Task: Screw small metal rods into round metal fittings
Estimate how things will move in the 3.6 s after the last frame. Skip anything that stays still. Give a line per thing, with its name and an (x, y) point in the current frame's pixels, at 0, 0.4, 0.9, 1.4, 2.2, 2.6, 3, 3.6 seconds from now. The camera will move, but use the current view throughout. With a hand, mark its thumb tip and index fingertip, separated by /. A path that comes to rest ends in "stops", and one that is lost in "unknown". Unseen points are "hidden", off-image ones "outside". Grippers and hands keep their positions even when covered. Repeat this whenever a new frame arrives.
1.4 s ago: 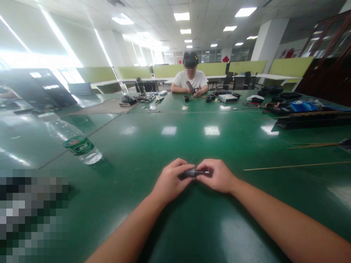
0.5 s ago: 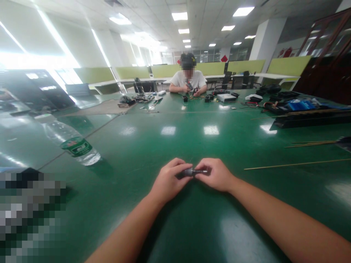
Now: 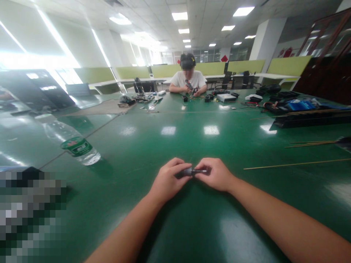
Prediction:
left hand: (189, 176)/(193, 167) (189, 175)/(192, 167) (189, 175)/(191, 166) (188, 174)/(191, 166) (186, 173)/(188, 165) (185, 173)/(187, 164) stops

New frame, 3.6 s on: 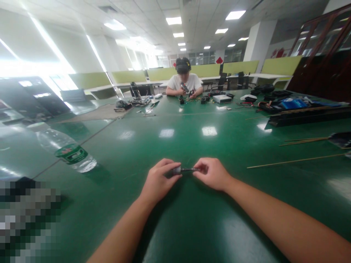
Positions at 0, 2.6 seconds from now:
round metal fitting with threaded rod: (179, 171) (52, 232)
left hand: (179, 174)/(181, 165) (184, 181)/(195, 168)
right hand: (195, 173)/(194, 172) (191, 180)/(193, 179)

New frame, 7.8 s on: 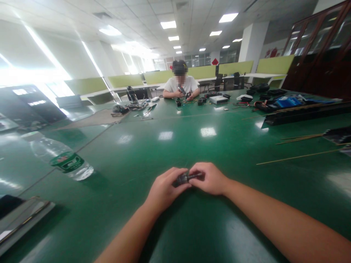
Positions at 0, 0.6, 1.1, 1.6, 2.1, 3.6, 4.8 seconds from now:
left hand: (188, 184)/(187, 172) (188, 185)/(187, 176) (187, 183)/(188, 175) (187, 181)/(187, 174) (186, 181)/(187, 173) (185, 180)/(186, 172) (183, 178)/(183, 169)

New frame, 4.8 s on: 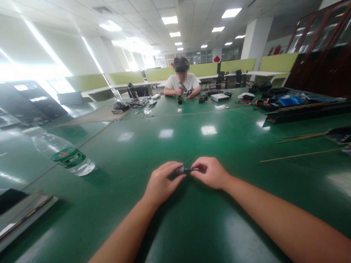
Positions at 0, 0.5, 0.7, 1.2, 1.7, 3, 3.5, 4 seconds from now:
round metal fitting with threaded rod: (181, 171) (179, 170) (178, 169) (176, 169) (175, 169) (137, 168) (111, 188) (62, 227)
left hand: (183, 175)/(183, 166) (181, 174)/(182, 166) (181, 174)/(181, 165) (178, 173)/(179, 165) (177, 173)/(178, 165) (141, 172)/(134, 162) unknown
right hand: (193, 173)/(192, 171) (193, 172)/(193, 171) (193, 172)/(193, 171) (193, 172)/(193, 171) (193, 172)/(193, 171) (211, 149)/(214, 160) (210, 151)/(212, 160) (202, 161)/(208, 168)

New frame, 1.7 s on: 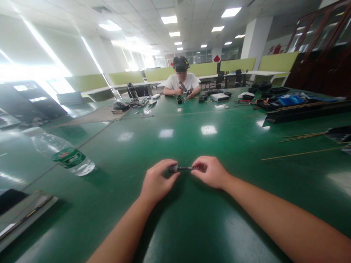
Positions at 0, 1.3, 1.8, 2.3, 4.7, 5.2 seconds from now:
round metal fitting with threaded rod: (175, 169) (137, 168) (111, 188) (61, 227) hidden (179, 163)
left hand: (177, 173)/(177, 164) (141, 172)/(134, 162) unknown
right hand: (193, 172)/(192, 171) (211, 149)/(213, 159) (210, 150)/(212, 160) (201, 161)/(208, 168) (190, 178)/(197, 180) (196, 170)/(196, 166)

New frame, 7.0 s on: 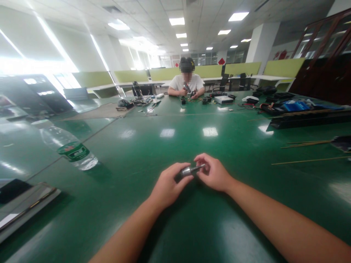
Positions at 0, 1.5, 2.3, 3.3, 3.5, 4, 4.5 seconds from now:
right hand: (199, 173)/(195, 163) (197, 177)/(194, 173) (197, 176)/(195, 174) (195, 177)/(198, 174) stops

